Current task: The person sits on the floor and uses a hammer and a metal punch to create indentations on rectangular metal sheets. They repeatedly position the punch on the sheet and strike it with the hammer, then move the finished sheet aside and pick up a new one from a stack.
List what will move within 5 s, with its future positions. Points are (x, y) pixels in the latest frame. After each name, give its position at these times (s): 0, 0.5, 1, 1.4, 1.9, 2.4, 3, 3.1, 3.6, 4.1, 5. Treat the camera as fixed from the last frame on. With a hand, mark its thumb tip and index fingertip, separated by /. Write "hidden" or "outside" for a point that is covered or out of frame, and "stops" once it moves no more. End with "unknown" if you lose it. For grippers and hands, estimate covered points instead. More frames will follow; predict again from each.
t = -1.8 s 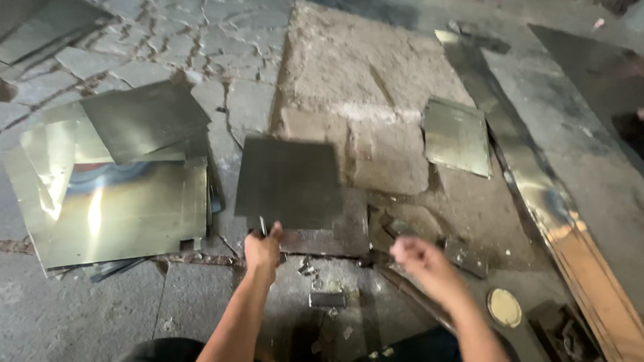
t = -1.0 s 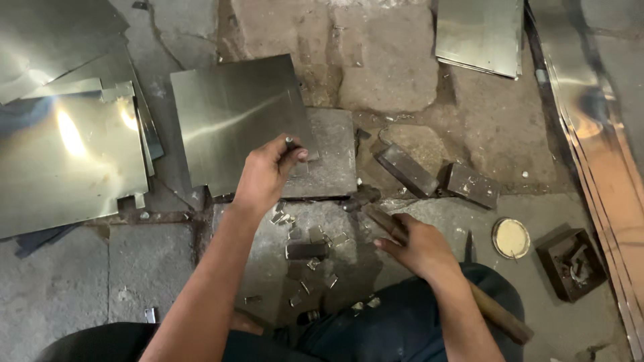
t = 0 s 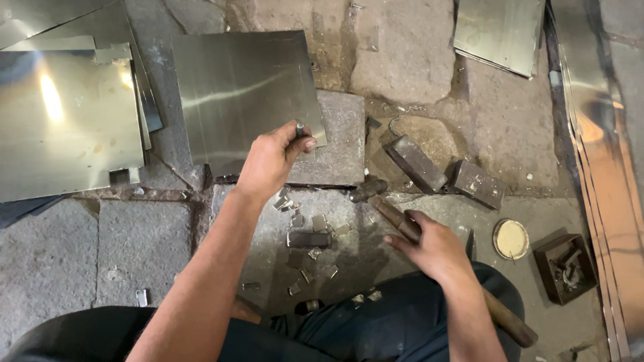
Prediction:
dark square metal sheet: (249, 101) (249, 101) (249, 101) (259, 95) (240, 78) (240, 78) (240, 78) (240, 78) (240, 78) (242, 91) (266, 91)
small metal punch: (300, 131) (300, 132) (264, 122) (192, 136) (263, 124) (295, 125) (293, 121) (293, 121) (297, 124) (186, 136) (237, 116)
wooden-handled hammer: (431, 247) (414, 231) (379, 209) (383, 208) (370, 219) (370, 229) (371, 229) (372, 228) (376, 193) (388, 227) (383, 208)
left hand: (312, 142)/(307, 138) (306, 141)/(305, 139) (267, 104)/(266, 108) (214, 142)/(189, 152) (273, 133)/(262, 121) (306, 135)/(293, 130) (302, 131)/(293, 131) (303, 131)/(293, 129) (300, 135)/(300, 131) (207, 120)/(191, 147) (251, 109)/(260, 122)
right hand: (386, 242)/(409, 217) (399, 235)/(410, 241) (372, 214)/(380, 220) (369, 212)/(389, 214) (352, 226)/(373, 214) (353, 242)/(377, 229) (353, 241)/(379, 232) (355, 242)/(379, 233) (382, 215)/(371, 229) (385, 228)/(400, 227) (366, 210)/(378, 188)

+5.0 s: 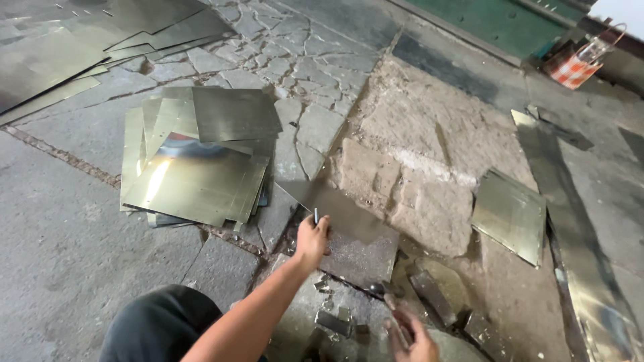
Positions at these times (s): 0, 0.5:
dark square metal sheet: (337, 209) (325, 199)
small metal punch: (316, 217) (317, 245)
left hand: (328, 216)/(328, 226) (329, 237)/(331, 244)
right hand: (386, 324)/(399, 309) (388, 263)/(382, 255)

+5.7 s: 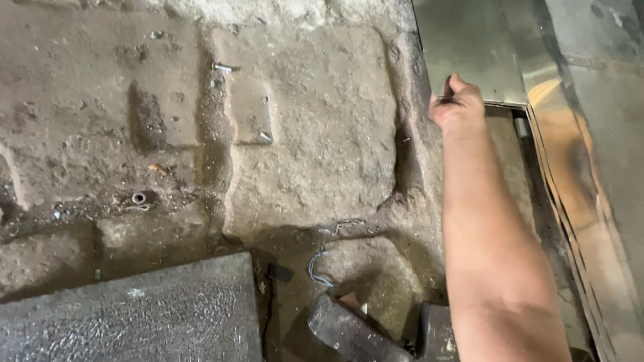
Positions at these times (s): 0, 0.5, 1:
stack of small shiny metal sheets: (471, 50) (430, 216) (399, 203)
right hand: (457, 75)/(457, 76) (470, 301)/(456, 299) (465, 296)/(476, 286)

